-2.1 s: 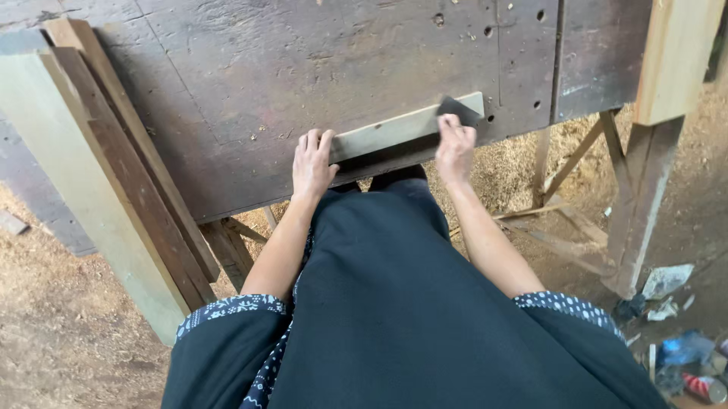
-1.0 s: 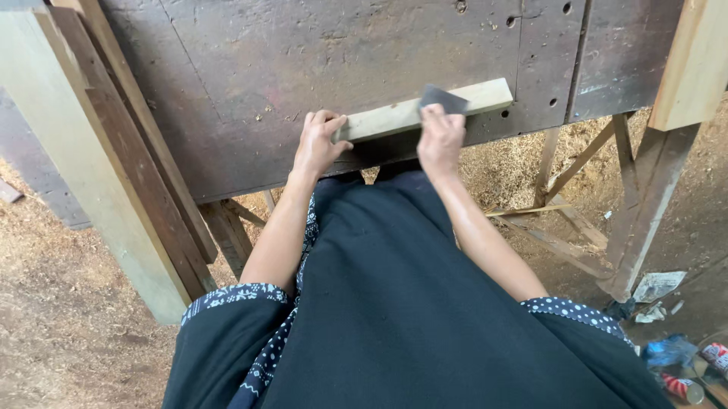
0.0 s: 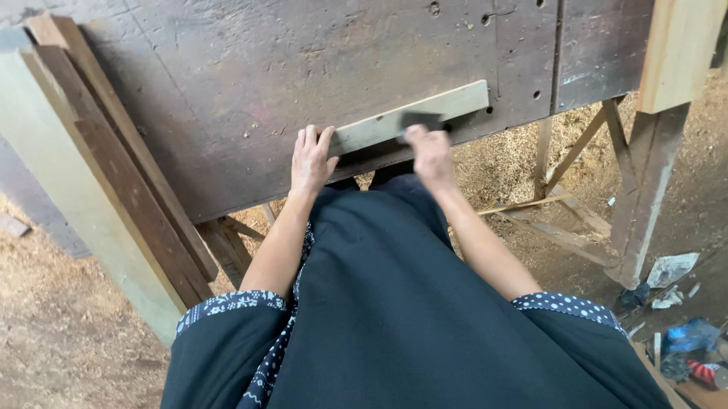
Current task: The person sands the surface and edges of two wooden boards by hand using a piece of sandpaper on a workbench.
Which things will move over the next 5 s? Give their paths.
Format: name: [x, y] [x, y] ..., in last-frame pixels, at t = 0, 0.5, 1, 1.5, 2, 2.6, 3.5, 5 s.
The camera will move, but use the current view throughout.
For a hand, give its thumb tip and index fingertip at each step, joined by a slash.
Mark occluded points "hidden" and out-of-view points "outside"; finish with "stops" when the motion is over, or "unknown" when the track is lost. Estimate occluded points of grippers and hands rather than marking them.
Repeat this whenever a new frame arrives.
narrow pale wooden board: [404, 119] [404, 124] [404, 122] [405, 126] [394, 121] [393, 104] [380, 79] [396, 62]
dark sandpaper piece: [421, 124] [473, 107] [456, 106] [386, 92] [376, 96] stops
left hand: [335, 160]/[331, 127] [335, 162]/[333, 130] [341, 158]/[342, 122] [338, 160]/[343, 125] [353, 155]/[336, 103] [344, 134]/[345, 107] [362, 132]/[344, 110] [391, 107]/[353, 104]
right hand: [415, 138]/[408, 134] [457, 112]/[446, 121] [443, 113]/[436, 108] [405, 106]/[394, 97] [410, 138]/[408, 106] [422, 110]/[413, 79] [407, 66]/[383, 45] [418, 59]/[390, 25]

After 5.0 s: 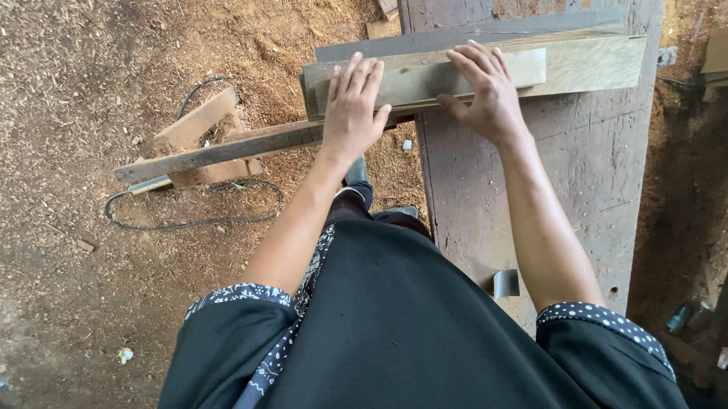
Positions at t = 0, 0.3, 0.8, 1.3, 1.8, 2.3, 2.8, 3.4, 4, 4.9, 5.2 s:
narrow pale wooden board: [430, 78] outside stops
wide light wooden board: outside outside outside outside outside outside outside [641, 262] [664, 262] [612, 255] [613, 256]
left hand: [390, 108]/[379, 62] [443, 159]/[434, 115] [498, 256]/[508, 222] [538, 289]/[554, 262] [551, 312]/[570, 287] [569, 320]/[599, 296] [555, 275]/[623, 290] [573, 255]/[621, 296] [561, 277]/[615, 302] [549, 245]/[625, 263] [545, 248]/[610, 265]
right hand: [441, 98]/[454, 50] [472, 143]/[488, 112] [529, 260]/[548, 236] [578, 316]/[597, 296] [569, 330]/[591, 317] [580, 348]/[603, 338] [533, 323]/[598, 318] [518, 323]/[589, 320] [532, 341]/[588, 336] [534, 301]/[595, 299] [540, 310]/[592, 300]

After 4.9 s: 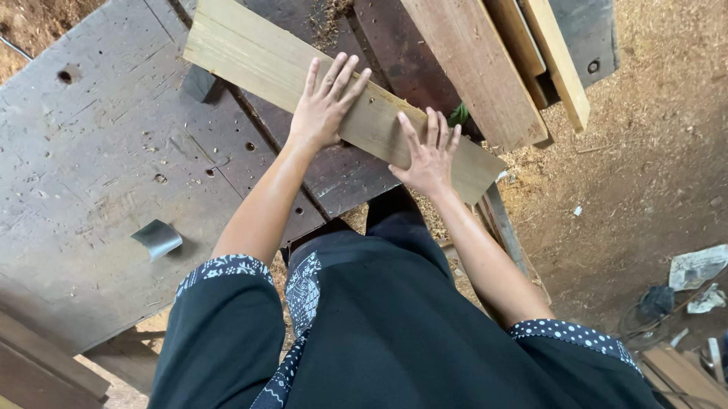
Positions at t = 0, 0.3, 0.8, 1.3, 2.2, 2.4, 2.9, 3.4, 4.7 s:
dark sandpaper piece: [157, 239] [157, 239] [157, 239] [157, 239] [157, 239] [157, 239] [147, 223] [177, 251] [228, 232]
wide light wooden board: [345, 105] [339, 116] [306, 197] [172, 292] [105, 313] [100, 313] [88, 314] [98, 306] [126, 302]
left hand: [335, 142]/[367, 69] [338, 144]/[370, 79] [330, 201]/[335, 141] [274, 247]/[258, 201] [220, 259]/[183, 226] [221, 253]/[186, 224] [223, 247]/[183, 222] [232, 260]/[183, 224] [236, 263]/[187, 227]
right hand: [391, 172]/[402, 115] [399, 175]/[399, 126] [401, 212]/[381, 174] [344, 258]/[313, 226] [280, 248]/[235, 224] [246, 230]/[223, 196] [213, 176]/[204, 161] [223, 241]/[211, 206] [273, 214]/[267, 197]

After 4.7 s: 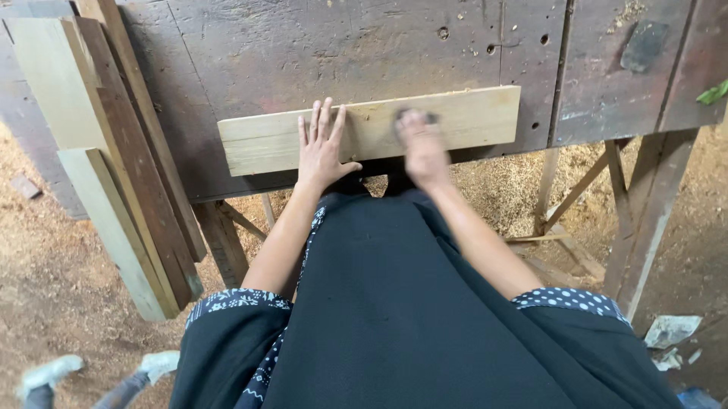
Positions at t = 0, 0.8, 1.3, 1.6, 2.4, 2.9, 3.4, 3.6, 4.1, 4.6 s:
dark sandpaper piece: [414, 123] [383, 117] [451, 121] [412, 124] [461, 127] [384, 121] [453, 127] [460, 118] [475, 113] [496, 106]
left hand: [357, 170]/[340, 107] [337, 172]/[321, 109] [336, 171]/[321, 111] [335, 173]/[322, 111] [329, 171]/[323, 108] [327, 172]/[328, 110] [331, 172]/[332, 111] [367, 161]/[371, 119] [376, 160]/[386, 125] [382, 155]/[390, 122]
right hand: [424, 133]/[420, 115] [389, 128]/[382, 112] [442, 127]/[440, 119] [413, 135]/[403, 130] [442, 134]/[445, 120] [391, 135]/[387, 127] [444, 144]/[445, 123] [441, 135]/[450, 115] [455, 131]/[449, 122] [468, 125]/[465, 117]

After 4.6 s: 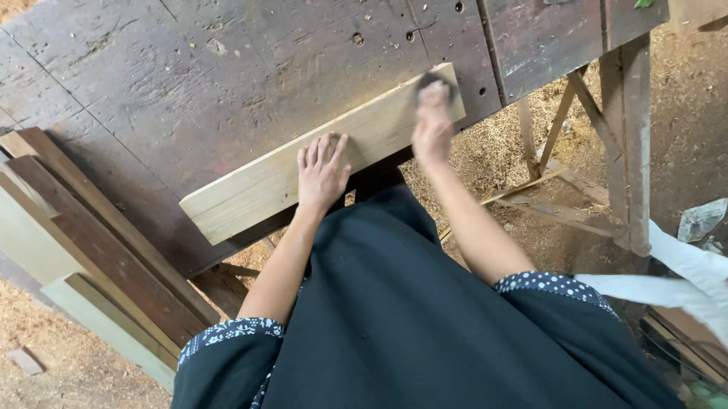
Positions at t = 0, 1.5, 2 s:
dark sandpaper piece: [433, 90] [402, 87] [356, 123]
wide light wooden board: [326, 153] [342, 136] [346, 130]
left hand: [348, 169]/[342, 136] [306, 172]/[284, 150] [317, 185]/[291, 131]
right hand: [420, 109]/[415, 103] [391, 105]/[389, 91] [371, 139]/[352, 128]

